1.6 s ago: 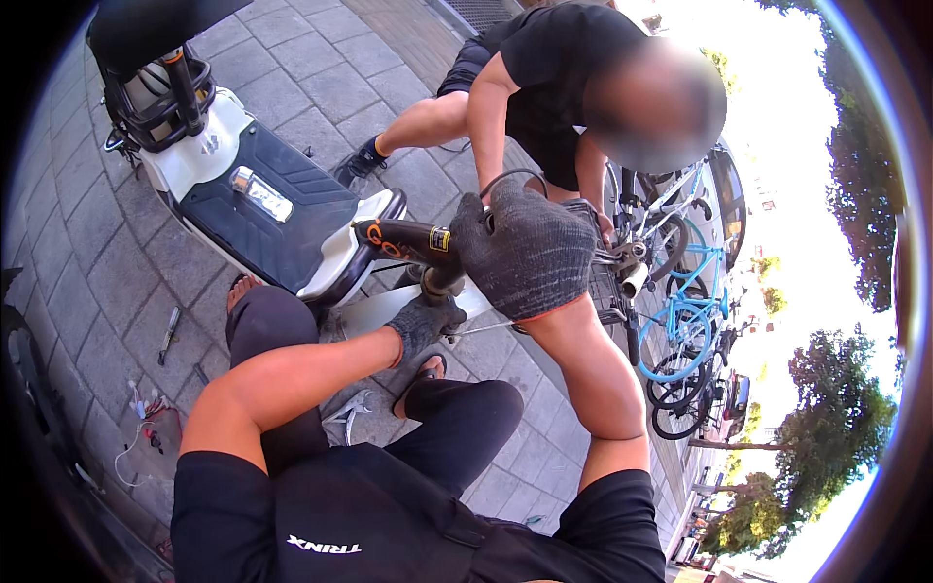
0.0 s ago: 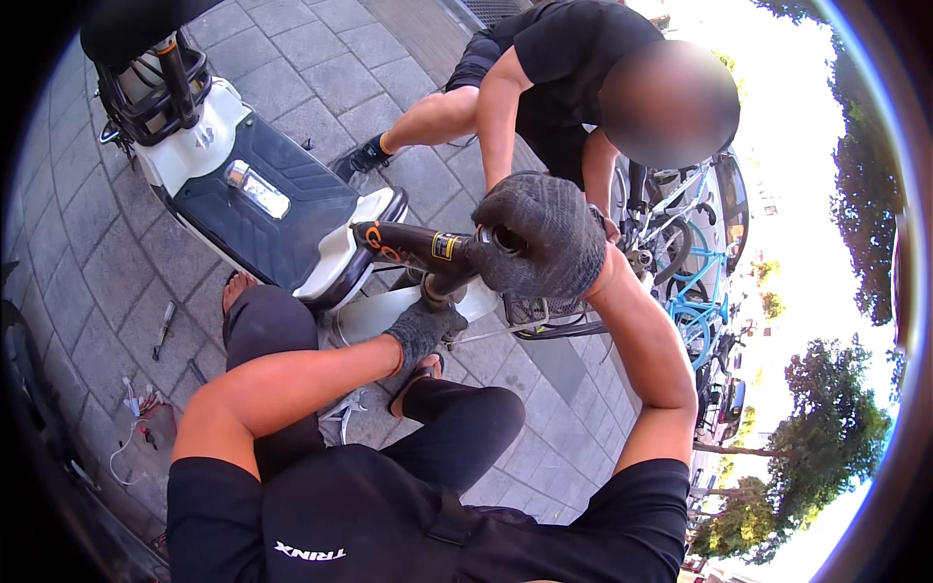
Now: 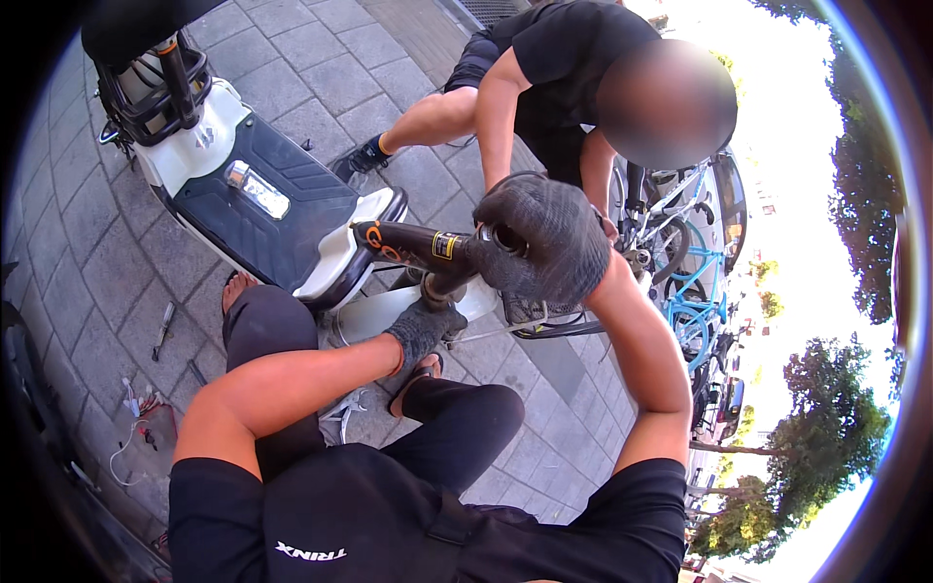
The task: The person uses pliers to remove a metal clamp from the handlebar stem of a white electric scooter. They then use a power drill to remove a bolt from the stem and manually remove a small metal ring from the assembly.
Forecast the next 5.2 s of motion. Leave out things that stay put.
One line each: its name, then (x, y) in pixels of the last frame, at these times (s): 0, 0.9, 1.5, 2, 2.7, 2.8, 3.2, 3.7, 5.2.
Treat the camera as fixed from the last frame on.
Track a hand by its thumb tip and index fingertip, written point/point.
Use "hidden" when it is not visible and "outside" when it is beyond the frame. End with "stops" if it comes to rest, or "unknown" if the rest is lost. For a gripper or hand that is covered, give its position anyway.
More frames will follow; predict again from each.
left hand: (463, 322)/(458, 323) (466, 321)/(461, 321) (465, 313)/(454, 324) (436, 305)/(434, 315) (452, 314)/(443, 326) (452, 313)/(443, 325) (458, 316)/(459, 317) (456, 319)/(453, 320) (447, 320)/(447, 325)
right hand: (480, 249)/(493, 219) (498, 247)/(513, 224) (501, 292)/(514, 256) (448, 255)/(463, 241) (455, 232)/(453, 213) (459, 251)/(451, 239) (461, 227)/(519, 218) (463, 236)/(486, 200) (442, 225)/(476, 210)

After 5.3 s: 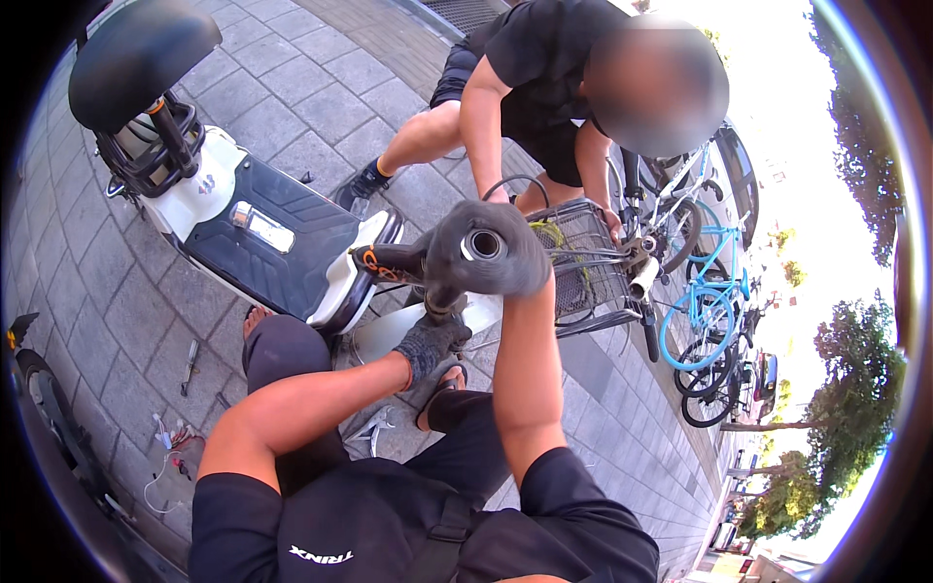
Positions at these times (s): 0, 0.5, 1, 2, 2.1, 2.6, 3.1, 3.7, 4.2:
silver threaded metal ring: (484, 245) (474, 241) (474, 243) (475, 239) (477, 237) (465, 258) (478, 238) (472, 239) (476, 256)
right hand: (437, 255)/(446, 224) (427, 234)/(457, 225) (429, 238)/(467, 216) (460, 255)/(498, 236) (475, 247)/(500, 229) (493, 276)/(453, 240) (475, 262)/(489, 233) (481, 248)/(494, 214) (486, 277)/(459, 232)

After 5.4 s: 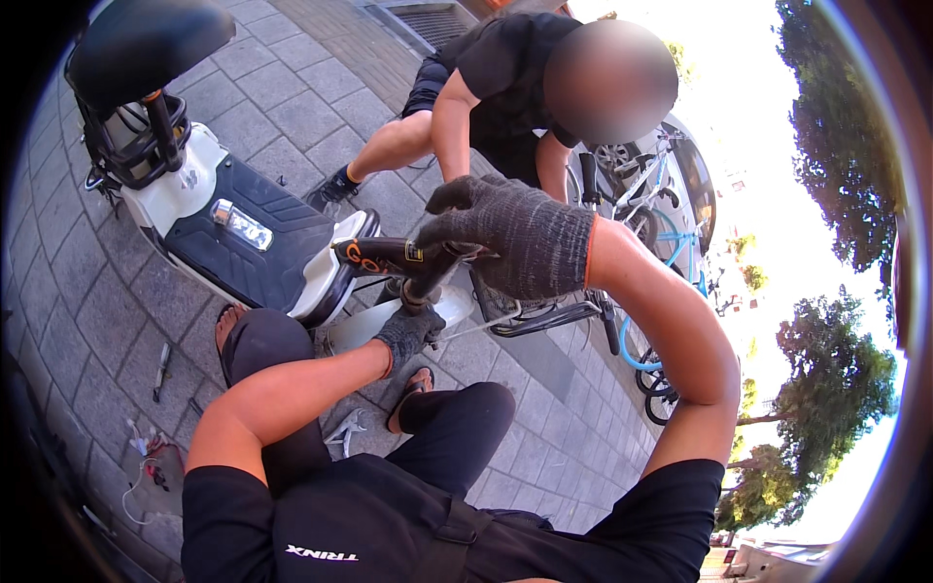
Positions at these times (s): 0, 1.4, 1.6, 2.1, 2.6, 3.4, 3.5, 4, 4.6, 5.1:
silver threaded metal ring: (465, 245) (462, 241) (463, 226) (460, 224) (464, 231) (460, 224) (458, 225) (464, 227) (462, 230) (462, 244)
right hand: (448, 263)/(436, 220) (475, 258)/(446, 225) (471, 249)/(475, 221) (456, 252)/(479, 224) (462, 259)/(458, 222) (453, 242)/(472, 222) (455, 246)/(468, 222) (463, 244)/(465, 207) (466, 249)/(466, 226) (482, 263)/(442, 244)

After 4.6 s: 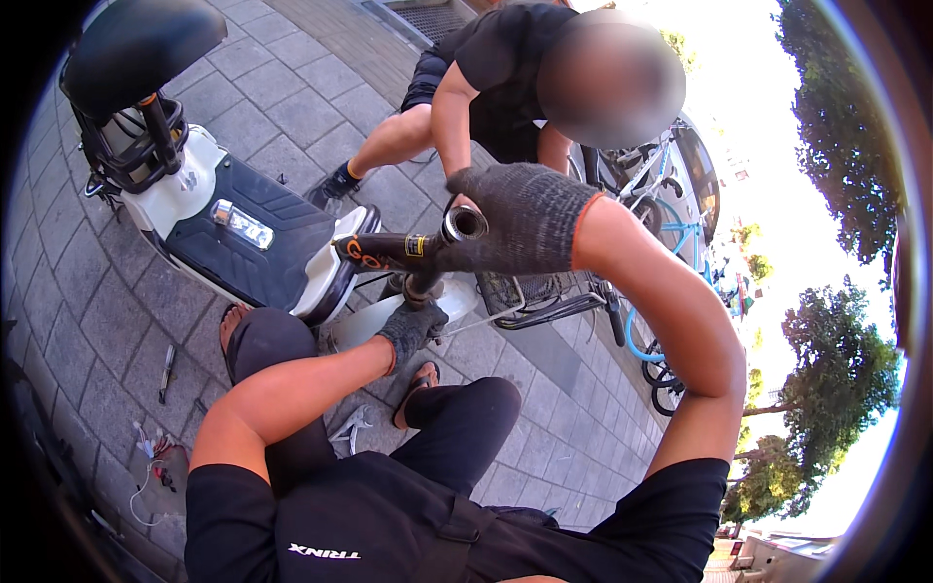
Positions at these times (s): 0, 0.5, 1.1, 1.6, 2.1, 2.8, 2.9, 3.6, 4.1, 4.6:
silver threaded metal ring: (464, 224) (464, 239) (467, 234) (468, 227) (461, 218) (553, 235) (530, 265) (476, 333) (480, 336) hidden
left hand: (446, 313)/(436, 325) (446, 311)/(435, 326) (447, 312)/(436, 326) (446, 309)/(432, 325) (444, 316)/(434, 324) (448, 311)/(438, 325) (443, 312)/(434, 323) (443, 318)/(456, 311) (421, 302)/(433, 302) (420, 298)/(426, 296)
right hand: (468, 245)/(467, 221) (484, 258)/(443, 240) (483, 254)/(458, 233) (477, 249)/(461, 231) (461, 244)/(471, 209) (549, 238)/(517, 191) (524, 263)/(496, 226) (488, 317)/(461, 286) (497, 328)/(453, 296) (423, 362)/(409, 358)

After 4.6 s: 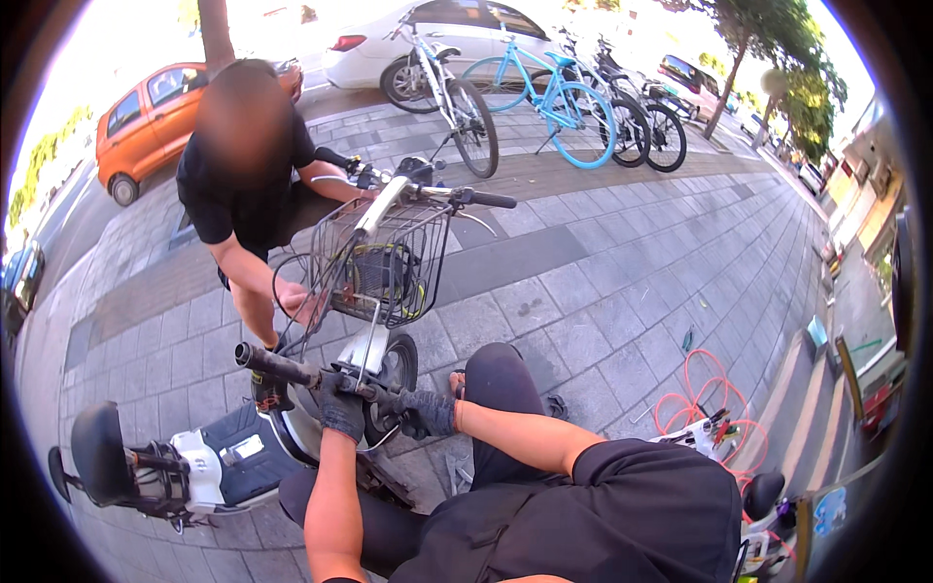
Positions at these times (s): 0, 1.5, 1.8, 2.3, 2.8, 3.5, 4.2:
silver threaded metal ring: hidden hidden (379, 447) (339, 453) (211, 474) hidden hidden
left hand: (339, 375)/(345, 368) (388, 456)/(380, 441) (384, 459)/(375, 445) (348, 461)/(334, 442) (209, 494)/(211, 467) (193, 517)/(194, 510) (209, 552)/(217, 543)
right hand: (388, 404)/(384, 410) (384, 431)/(375, 444) (384, 430)/(382, 446) (443, 332)/(445, 351) (406, 327)/(399, 335) (425, 474)/(430, 474) (433, 530)/(443, 518)

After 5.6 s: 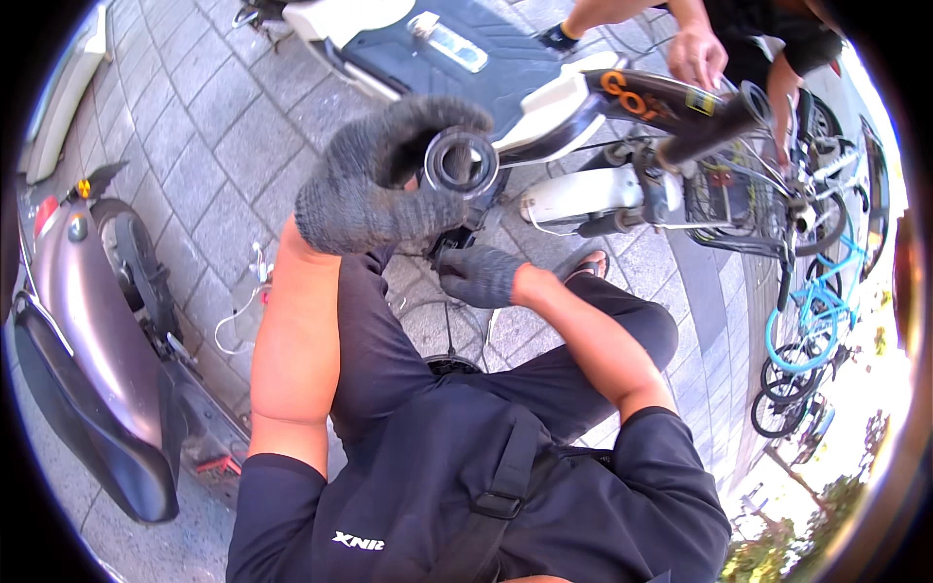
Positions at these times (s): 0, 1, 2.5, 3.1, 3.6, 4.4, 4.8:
silver threaded metal ring: (461, 163) (615, 204) (601, 182) (587, 181) (580, 170) (600, 179) (594, 180)
left hand: (470, 210)/(469, 101) (609, 235)/(616, 182) (600, 220)/(606, 153) (587, 214)/(590, 153) (575, 200)/(585, 143) (596, 204)/(612, 160) (587, 201)/(604, 158)
right hand: (449, 283)/(447, 274) (663, 239)/(674, 224) (660, 232)/(663, 213) (642, 229)/(648, 206) (639, 228)/(645, 208) (646, 231)/(654, 208) (636, 237)/(645, 212)

